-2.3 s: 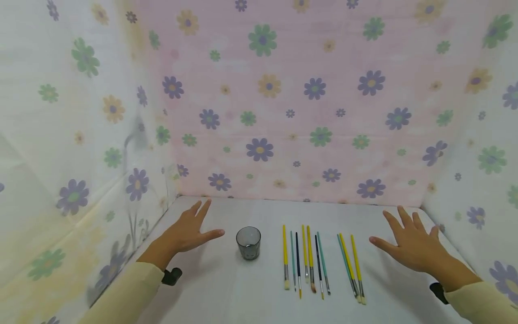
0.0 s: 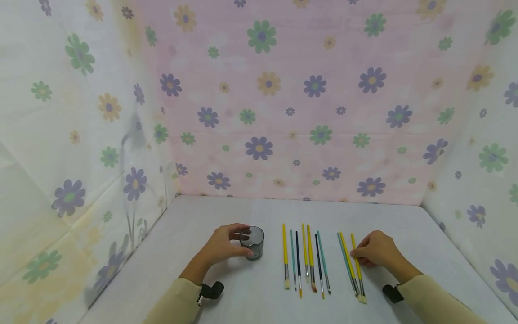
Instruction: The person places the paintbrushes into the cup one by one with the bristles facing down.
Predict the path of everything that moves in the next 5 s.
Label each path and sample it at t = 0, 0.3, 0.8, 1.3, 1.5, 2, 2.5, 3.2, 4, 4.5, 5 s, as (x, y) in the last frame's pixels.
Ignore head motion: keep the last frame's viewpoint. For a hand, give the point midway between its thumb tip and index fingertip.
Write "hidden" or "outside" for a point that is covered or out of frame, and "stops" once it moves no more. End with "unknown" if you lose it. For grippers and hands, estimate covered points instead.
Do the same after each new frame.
yellow paintbrush: (359, 267) (359, 267) (357, 262) (346, 254) (339, 249) (325, 240) (313, 229) (295, 213) (277, 212) (270, 223) (268, 224)
right hand: (350, 254) (352, 254) (351, 247) (340, 236) (334, 232) (320, 222) (310, 212) (295, 200) (277, 201) (269, 209) (266, 212)

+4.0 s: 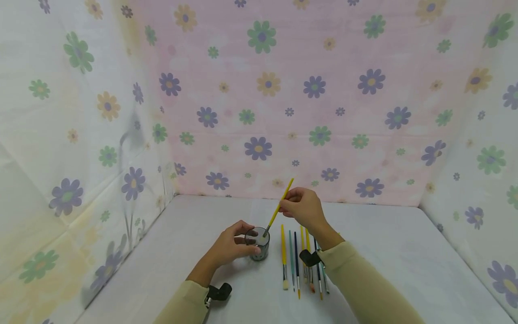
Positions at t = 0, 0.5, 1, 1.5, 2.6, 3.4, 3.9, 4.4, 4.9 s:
yellow paintbrush: (276, 212) (269, 223) stops
right hand: (276, 201) (268, 209) (264, 213) (263, 214) (285, 215) (314, 227) (332, 236) (342, 244) (339, 250)

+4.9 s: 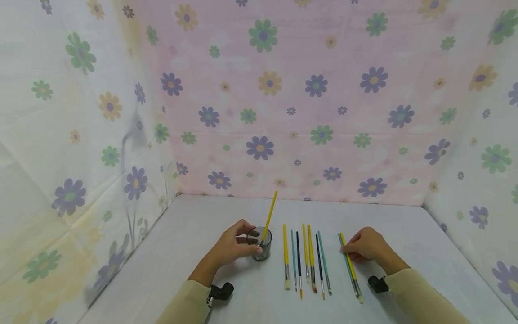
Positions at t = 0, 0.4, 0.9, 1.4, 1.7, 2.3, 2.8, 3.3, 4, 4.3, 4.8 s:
yellow paintbrush: (351, 267) (352, 267) (347, 266) (344, 258) (339, 251) (323, 236) (305, 224) (291, 211) (278, 210) (275, 217) (270, 224)
right hand: (342, 249) (341, 251) (340, 249) (338, 239) (332, 232) (316, 216) (302, 203) (294, 192) (280, 195) (275, 200) (269, 209)

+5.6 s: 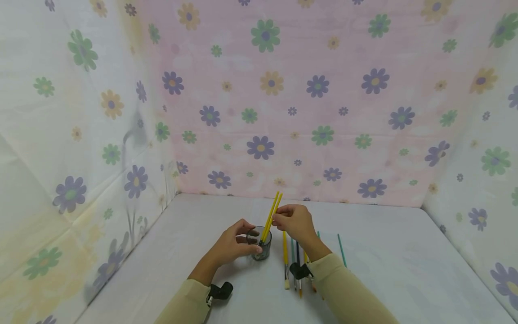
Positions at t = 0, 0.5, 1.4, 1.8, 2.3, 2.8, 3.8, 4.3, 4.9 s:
teal paintbrush: (342, 251) (342, 251) (342, 251) (342, 251) (342, 251) (342, 251) (345, 265) (337, 261) (336, 250)
right hand: (268, 214) (274, 213) (308, 224) (323, 230) (336, 241) (344, 248) (337, 252) (332, 246) (324, 235)

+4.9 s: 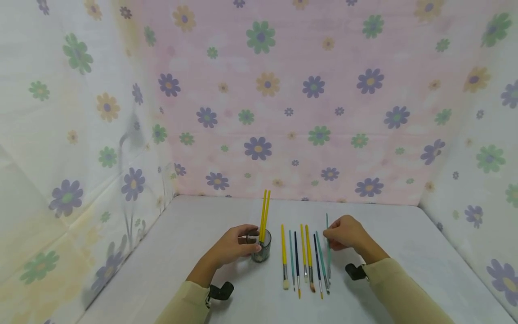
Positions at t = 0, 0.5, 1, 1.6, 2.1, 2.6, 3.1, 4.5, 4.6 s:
teal paintbrush: (329, 248) (324, 240) (314, 227) (302, 216) (295, 209) (287, 206) (279, 212) (269, 226) (269, 226)
right hand: (322, 235) (317, 227) (310, 216) (300, 207) (294, 201) (285, 197) (276, 203) (265, 220) (265, 221)

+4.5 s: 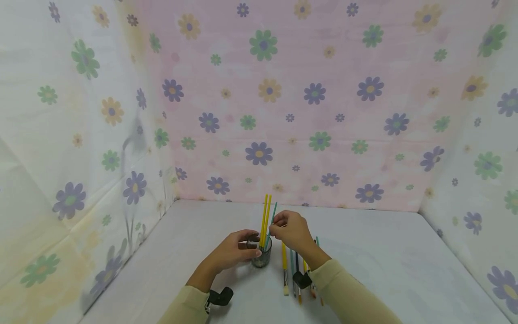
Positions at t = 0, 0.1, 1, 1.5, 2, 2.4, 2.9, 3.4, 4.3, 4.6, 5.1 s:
teal paintbrush: (323, 269) (323, 269) (323, 269) (323, 269) (323, 269) (323, 269) (323, 269) (323, 268) (320, 267) (320, 267) (315, 258)
right hand: (266, 225) (266, 225) (276, 222) (290, 223) (300, 228) (310, 234) (318, 246) (314, 255) (313, 256) (313, 255) (309, 245)

